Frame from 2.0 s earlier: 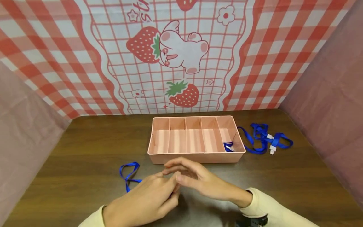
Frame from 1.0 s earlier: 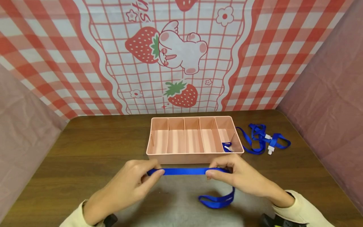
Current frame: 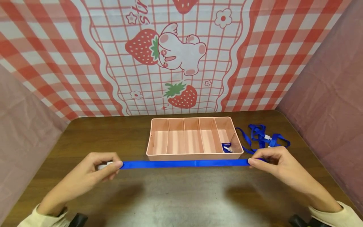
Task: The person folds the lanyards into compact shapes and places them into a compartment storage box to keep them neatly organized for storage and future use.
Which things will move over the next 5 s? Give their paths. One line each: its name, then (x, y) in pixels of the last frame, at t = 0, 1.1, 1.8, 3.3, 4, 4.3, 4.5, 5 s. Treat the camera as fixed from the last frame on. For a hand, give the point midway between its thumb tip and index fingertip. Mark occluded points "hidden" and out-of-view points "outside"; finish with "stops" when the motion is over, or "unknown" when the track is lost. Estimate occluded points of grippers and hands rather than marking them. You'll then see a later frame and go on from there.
blue lanyard with white clip: (185, 164) (178, 172) (193, 176) (199, 185) (193, 174) (193, 172) (198, 171) (200, 175)
left hand: (124, 168) (93, 188) (126, 188) (203, 189) (204, 174) (202, 179) stops
right hand: (253, 162) (266, 157) (266, 157) (209, 176) (206, 167) (208, 165) (209, 166) (210, 175)

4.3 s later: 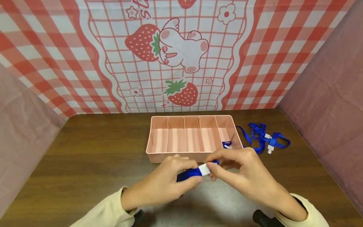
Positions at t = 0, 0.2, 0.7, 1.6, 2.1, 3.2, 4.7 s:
blue lanyard with white clip: (195, 172) (200, 171) (202, 175) (197, 181) (195, 182) (198, 190) (200, 174)
left hand: (204, 179) (204, 177) (204, 179) (178, 187) (162, 191) (170, 210) (201, 175)
right hand: (210, 165) (211, 166) (213, 175) (229, 179) (236, 178) (227, 178) (203, 172)

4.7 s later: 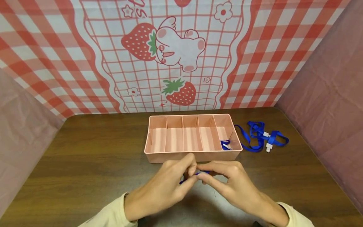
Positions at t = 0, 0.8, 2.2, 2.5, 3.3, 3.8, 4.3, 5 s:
blue lanyard with white clip: (197, 174) (199, 172) (195, 198) (195, 192) (192, 178) (195, 169) (198, 171) (200, 178)
left hand: (199, 174) (199, 173) (188, 204) (188, 207) (200, 177) (198, 171) (202, 173) (202, 179)
right hand: (201, 171) (203, 170) (211, 184) (208, 184) (200, 173) (201, 170) (207, 168) (209, 178)

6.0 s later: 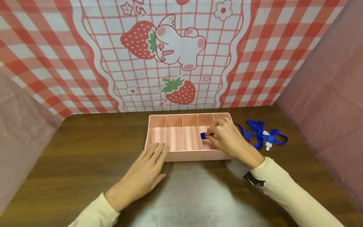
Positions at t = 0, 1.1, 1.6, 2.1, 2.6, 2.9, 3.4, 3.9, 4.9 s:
blue lanyard with white clip: (205, 136) (208, 143) stops
blue lanyard with white clip: (272, 137) (270, 139) (280, 161) (264, 156) (261, 170) (252, 175) (240, 178) (212, 182) (197, 178)
left hand: (171, 160) (170, 162) (171, 162) (179, 157) (208, 176) (202, 182) (198, 184) (181, 180) (141, 177)
right hand: (211, 138) (270, 145) (270, 150) (253, 143) (216, 176) (205, 184) (209, 186) (220, 182) (241, 180)

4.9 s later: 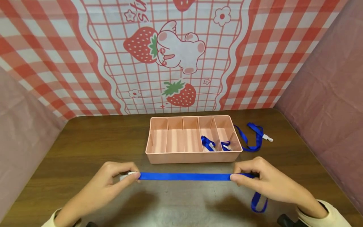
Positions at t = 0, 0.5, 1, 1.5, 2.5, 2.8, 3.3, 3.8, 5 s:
blue lanyard with white clip: (196, 177) (184, 171) (181, 169) (183, 167) (174, 179) (181, 191) (184, 188) (194, 191) (195, 191)
left hand: (143, 177) (124, 171) (115, 169) (113, 173) (97, 190) (121, 195) (129, 175) (153, 182) (207, 181)
right hand: (239, 180) (251, 174) (258, 172) (260, 162) (256, 159) (253, 160) (263, 160) (246, 162) (208, 171)

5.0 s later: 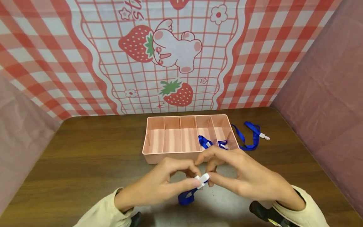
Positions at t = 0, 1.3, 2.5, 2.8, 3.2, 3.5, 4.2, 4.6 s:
blue lanyard with white clip: (192, 191) (195, 176) (202, 166) (201, 162) (196, 159) (195, 163) (191, 167) (194, 171)
left hand: (204, 182) (206, 179) (188, 172) (179, 168) (166, 168) (169, 174) (169, 169) (177, 171)
right hand: (205, 171) (207, 165) (224, 164) (231, 159) (234, 152) (232, 153) (219, 164) (217, 164)

